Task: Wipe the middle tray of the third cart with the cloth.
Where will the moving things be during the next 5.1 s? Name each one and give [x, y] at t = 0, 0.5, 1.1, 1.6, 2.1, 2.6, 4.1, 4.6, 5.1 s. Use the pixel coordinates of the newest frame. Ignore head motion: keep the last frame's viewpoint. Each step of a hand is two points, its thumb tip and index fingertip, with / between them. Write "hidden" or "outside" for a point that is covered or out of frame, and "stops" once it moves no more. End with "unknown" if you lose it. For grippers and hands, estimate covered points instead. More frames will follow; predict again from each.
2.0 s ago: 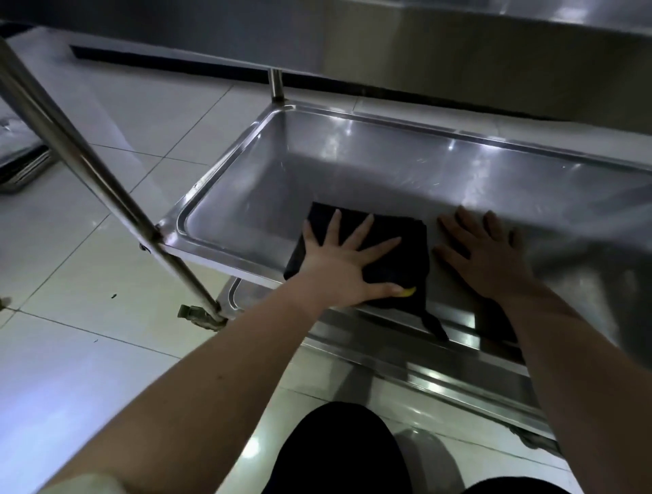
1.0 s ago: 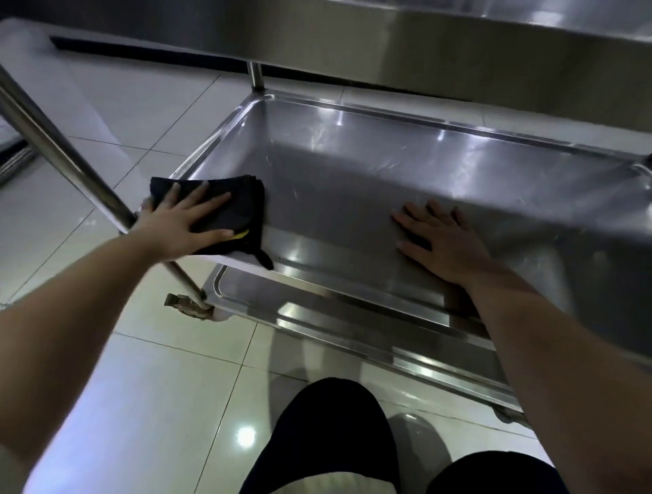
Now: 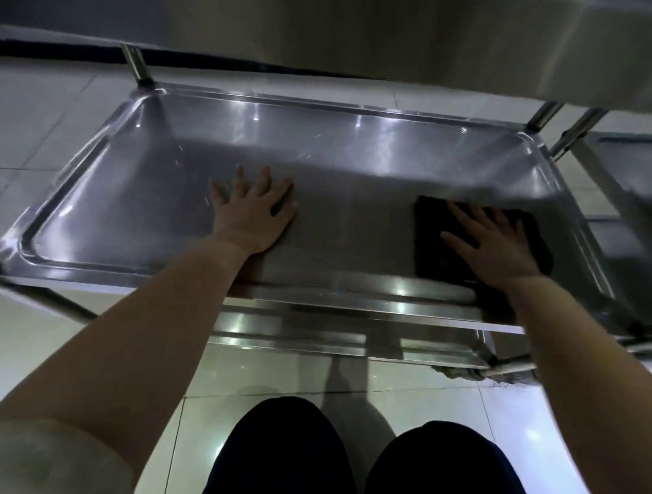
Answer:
black cloth with yellow stripe: [477, 244] [350, 246] [395, 220] [518, 202] [357, 167] [447, 180] [381, 186] [384, 184] [389, 213]
left hand: [293, 202]/[289, 175] [289, 201]/[291, 176] [292, 201]/[293, 175] [298, 200]/[295, 176] [297, 198]/[292, 170] [306, 200]/[298, 172] [383, 164]/[377, 144] [382, 168]/[373, 156] [360, 194]/[365, 182]
right hand: [439, 235]/[451, 204] [303, 240]/[316, 200] [352, 209]/[371, 179] [483, 188]/[506, 172] [322, 159]/[335, 137] [410, 167]/[428, 145] [394, 181]/[397, 152] [400, 158]/[400, 153] [424, 200]/[414, 186]

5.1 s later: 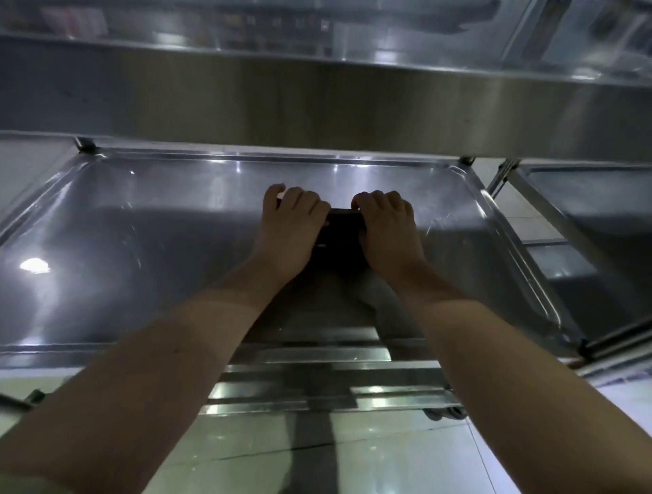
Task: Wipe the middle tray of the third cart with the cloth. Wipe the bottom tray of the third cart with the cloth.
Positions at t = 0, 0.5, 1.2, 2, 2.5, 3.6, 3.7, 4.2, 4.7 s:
black cloth with yellow stripe: [341, 240] [376, 308] [545, 483] [395, 379] [422, 348] [404, 304] [412, 313] [419, 319] [417, 363]
left hand: [313, 225]/[316, 213] [349, 284]/[354, 269] [502, 440]/[517, 419] [365, 354]/[364, 330] [343, 357]/[342, 333] [334, 347]/[328, 322] stops
right hand: [372, 226]/[362, 214] [412, 296]/[405, 273] [595, 483]/[578, 454] [393, 370]/[395, 347] [394, 339]/[403, 317] [381, 299]/[388, 280] [389, 310]/[397, 290] [396, 314]/[401, 294] [395, 362]/[397, 334]

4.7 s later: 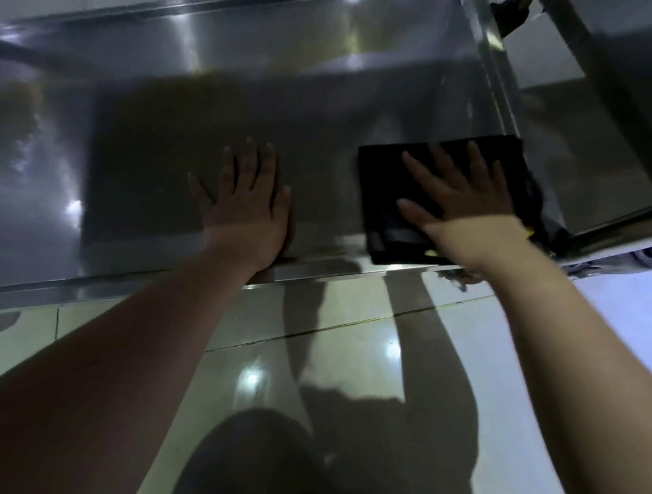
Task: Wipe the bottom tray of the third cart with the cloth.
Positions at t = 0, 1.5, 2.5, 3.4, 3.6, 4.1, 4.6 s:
black cloth with yellow stripe: [448, 201] [294, 130] [370, 112] [280, 215] [283, 219] [112, 204] [148, 220]
left hand: [280, 186]/[265, 143] [206, 176]/[203, 135] [210, 174]/[208, 135] [201, 169]/[202, 140] [301, 202]/[302, 158] [151, 200]/[130, 153] [194, 229]/[175, 172]
right hand: [402, 204]/[408, 151] [243, 131]/[253, 92] [324, 110]/[340, 74] [232, 221]/[246, 171] [324, 184]/[338, 142] [302, 215]/[309, 170] [302, 211]/[309, 167]

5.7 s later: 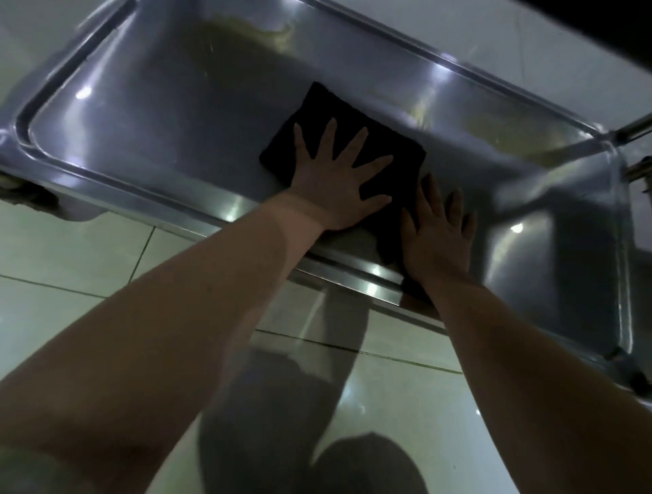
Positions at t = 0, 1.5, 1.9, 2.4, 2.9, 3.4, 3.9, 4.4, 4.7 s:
black cloth with yellow stripe: [344, 161] [220, 149] [282, 184] [223, 166] [117, 134] [164, 152] [130, 137] [208, 70] [158, 134]
left hand: [390, 195]/[390, 151] [267, 178]/[264, 129] [333, 221]/[332, 174] [275, 213]/[275, 160] [182, 173]/[175, 118] [215, 199]/[214, 136] [192, 185]/[189, 127] [264, 107]/[257, 59] [214, 179]/[215, 121]
right hand: [404, 210]/[417, 178] [357, 210]/[381, 172] [356, 217]/[374, 174] [310, 213]/[322, 170] [300, 207]/[315, 166] [305, 209]/[318, 168] [273, 158]/[291, 127] stops

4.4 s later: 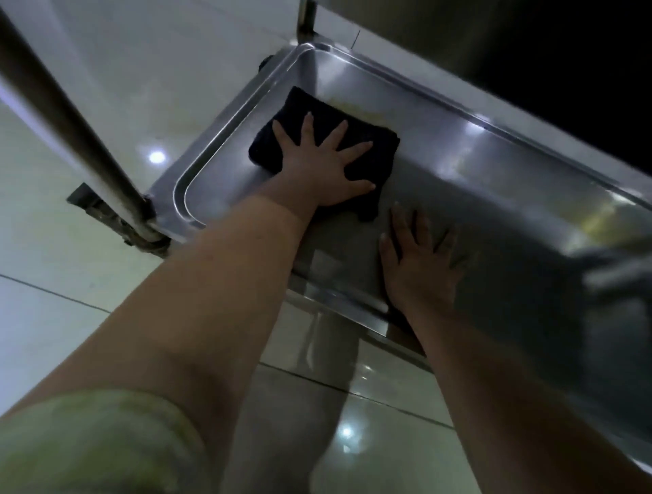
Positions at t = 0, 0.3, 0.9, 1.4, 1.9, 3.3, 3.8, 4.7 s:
black cloth with yellow stripe: [326, 148] [291, 208] [308, 135] [276, 228] [386, 170] [548, 336] [630, 377] outside
left hand: [375, 184]/[367, 140] [336, 252]/[338, 198] [352, 179]/[348, 132] [325, 279]/[328, 217] [433, 207]/[425, 168] [600, 376]/[582, 319] [490, 324]/[496, 282] [500, 329]/[528, 286]
right hand: [385, 234]/[397, 203] [384, 234]/[398, 203] [387, 234]/[401, 202] [387, 239]/[400, 204] [429, 272]/[440, 233] [628, 349]/[631, 322] [582, 365]/[595, 324] [639, 405]/outside

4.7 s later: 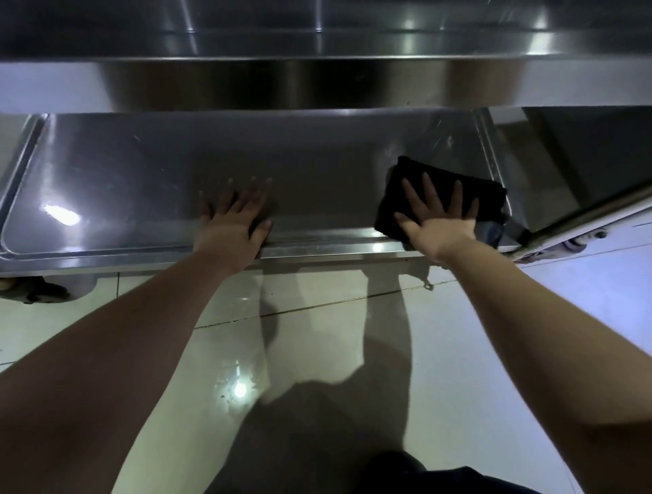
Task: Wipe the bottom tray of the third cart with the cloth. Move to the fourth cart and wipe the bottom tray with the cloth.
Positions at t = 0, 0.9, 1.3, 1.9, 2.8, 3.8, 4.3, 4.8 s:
black cloth with yellow stripe: [442, 206] [321, 234] hidden hidden hidden hidden hidden hidden
left hand: [266, 218]/[263, 177] [280, 226]/[281, 205] unknown
right hand: [396, 216]/[406, 182] [367, 229]/[346, 204] unknown

